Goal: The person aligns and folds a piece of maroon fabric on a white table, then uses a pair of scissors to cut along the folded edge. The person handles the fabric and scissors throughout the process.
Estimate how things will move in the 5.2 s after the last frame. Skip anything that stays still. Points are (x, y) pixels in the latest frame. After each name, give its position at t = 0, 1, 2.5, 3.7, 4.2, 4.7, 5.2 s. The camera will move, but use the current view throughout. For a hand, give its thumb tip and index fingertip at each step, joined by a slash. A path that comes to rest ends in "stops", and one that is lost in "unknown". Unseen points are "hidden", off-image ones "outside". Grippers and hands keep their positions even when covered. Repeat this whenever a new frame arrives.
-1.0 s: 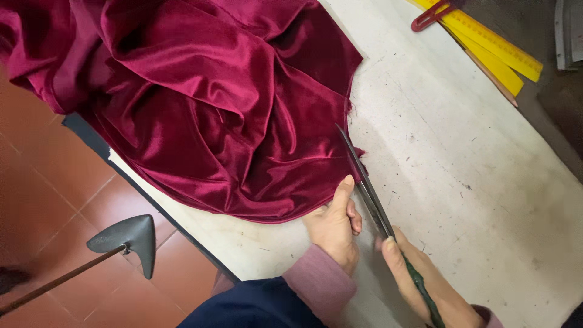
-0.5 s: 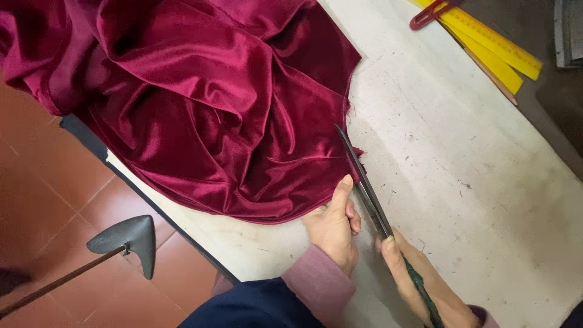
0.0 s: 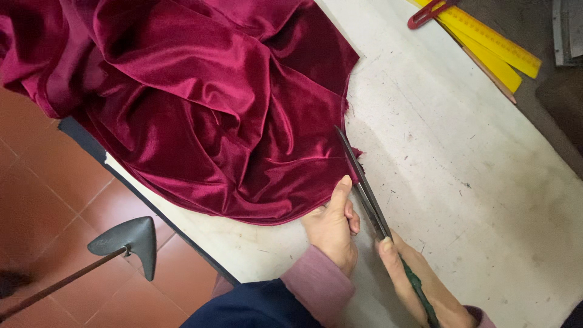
maroon velvet fabric: (188, 88) (190, 86) (192, 85) (165, 68) (170, 63) (187, 53) (186, 53)
large green-handled scissors: (381, 227) (380, 230) (381, 231) (382, 237) (375, 239) (379, 244) (381, 254)
left hand: (348, 179)/(333, 191) (348, 180)/(337, 205) (349, 180)/(340, 211) (327, 199)/(330, 200) (314, 175)/(333, 157) (313, 171)/(337, 156) (313, 174)/(339, 157)
right hand: (385, 242)/(379, 260) (378, 244)/(374, 263) (375, 241)/(367, 258) (375, 247)/(391, 274) (365, 255)/(380, 274) (367, 266)/(378, 281) (374, 273)/(369, 282)

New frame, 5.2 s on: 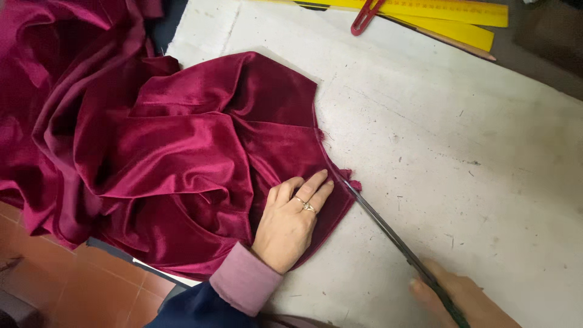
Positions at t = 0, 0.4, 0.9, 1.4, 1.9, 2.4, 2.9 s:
large green-handled scissors: (410, 257) (454, 270) (468, 213) stops
left hand: (313, 206)/(331, 182) (317, 205)/(333, 181) (313, 202)/(332, 179) (318, 203)/(330, 180) (298, 195)/(311, 180) (273, 172)/(276, 164) (270, 171)/(273, 169)
right hand: (409, 279)/(409, 287) (459, 303)/(460, 284) (467, 249)/(485, 213) (347, 209)/(328, 188) (345, 208)/(325, 181) (340, 210)/(324, 181) (336, 203)/(321, 180)

